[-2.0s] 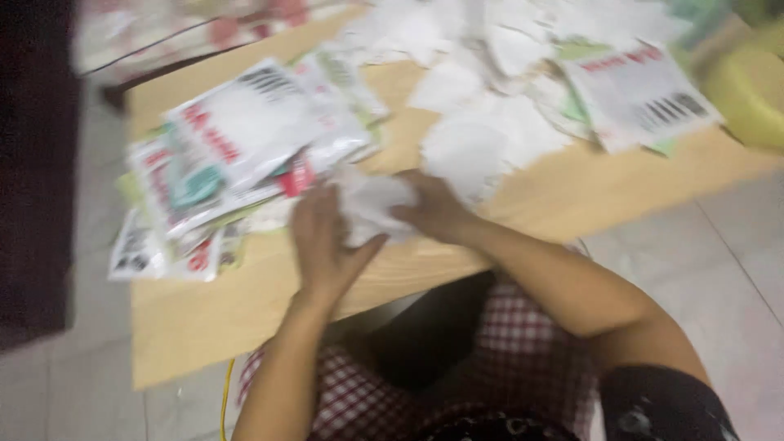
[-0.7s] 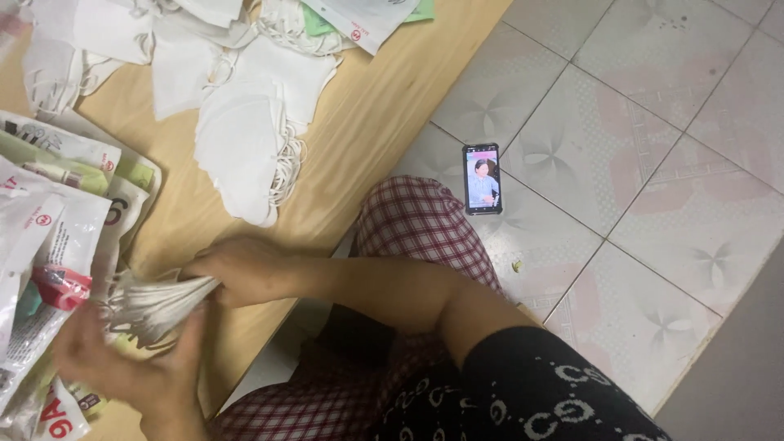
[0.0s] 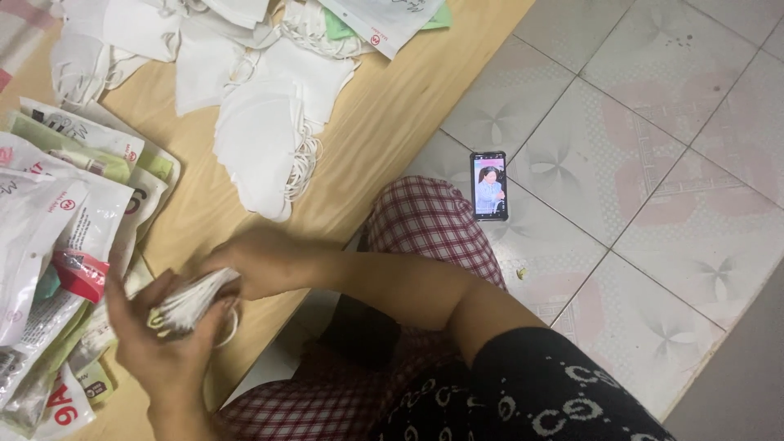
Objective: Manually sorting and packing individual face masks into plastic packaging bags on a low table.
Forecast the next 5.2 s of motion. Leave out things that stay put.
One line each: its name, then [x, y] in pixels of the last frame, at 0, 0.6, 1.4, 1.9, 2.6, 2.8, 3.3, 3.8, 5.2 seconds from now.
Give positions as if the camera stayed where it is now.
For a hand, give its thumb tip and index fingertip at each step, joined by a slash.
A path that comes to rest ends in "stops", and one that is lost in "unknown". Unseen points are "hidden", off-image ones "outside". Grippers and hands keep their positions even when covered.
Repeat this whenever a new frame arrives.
stack of white face masks: [192, 301] [164, 254] [196, 263] [197, 270] [186, 265] [176, 262] [131, 285] [116, 309] [261, 264]
white 9A MASK plastic bag: [386, 20] [386, 20] [386, 20] [386, 20] [386, 20] [386, 20] outside [236, 45] [198, 296]
left hand: [234, 306]/[119, 270] [201, 301]/[184, 269] [226, 283]/[110, 259] [225, 292]/[129, 269] [238, 289]/[190, 264] [215, 281]/[187, 272] [176, 300]/[160, 294] [164, 336]/[141, 303] [289, 285]/[277, 280]
right hand: [236, 302]/[200, 277] [203, 268]/[207, 230] [223, 295]/[207, 210] [236, 279]/[214, 212] [227, 273]/[212, 216] [259, 224]/[244, 176] [400, 52]/[399, 47] [346, 104]/[339, 115] [287, 283]/[286, 270]

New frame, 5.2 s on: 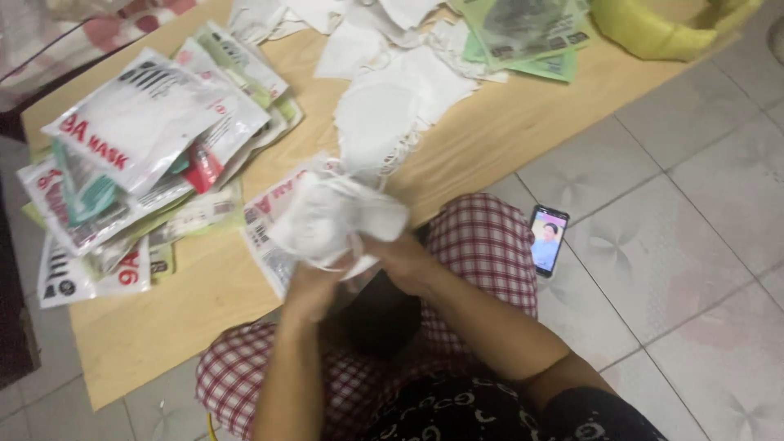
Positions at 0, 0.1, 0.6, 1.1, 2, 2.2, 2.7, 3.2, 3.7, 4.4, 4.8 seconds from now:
stack of white face masks: [333, 218] [362, 204] [436, 162] [420, 167] [324, 243] [313, 241] [326, 231] [314, 228] [297, 264] hidden hidden
white 9A MASK plastic bag: [276, 227] [285, 229] [294, 238] [282, 233] [264, 247] [269, 248] [286, 227] [303, 250] [307, 289] [93, 145] [95, 160]
left hand: [351, 244]/[339, 238] [373, 251]/[357, 249] [326, 290]/[330, 252] [298, 299]/[264, 261] [314, 248]/[294, 233] [315, 237]/[301, 226] [299, 236]/[293, 225] [352, 265]/[346, 236] [307, 299]/[285, 287] [149, 186]/[119, 134] [237, 173]/[196, 140]
right hand: [352, 239]/[351, 231] [380, 209]/[388, 199] [445, 169]/[451, 155] [429, 176]/[428, 160] [329, 237]/[330, 216] [312, 229]/[326, 207] [329, 234]/[330, 205] [321, 226]/[313, 224] [320, 240]/[313, 227] [367, 104]/[366, 90] [369, 122]/[380, 94]

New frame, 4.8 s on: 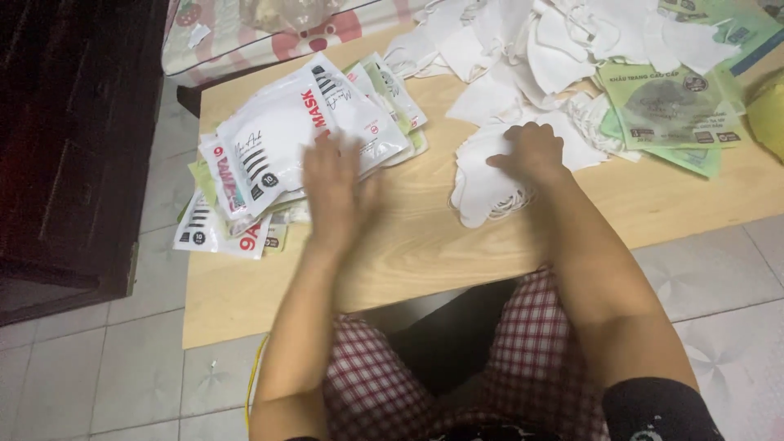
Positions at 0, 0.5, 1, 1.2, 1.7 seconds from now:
single white face mask: [488, 175] [488, 175] [490, 178] [465, 198] [410, 203]
left hand: [377, 173]/[361, 137] [416, 212]/[416, 199] [416, 206]/[416, 193] [421, 199]/[412, 179] [386, 187]/[393, 183]
right hand: [493, 159]/[509, 136] [497, 158]/[510, 133] [496, 153]/[495, 142] [472, 179]/[467, 169] [490, 147]/[493, 128]

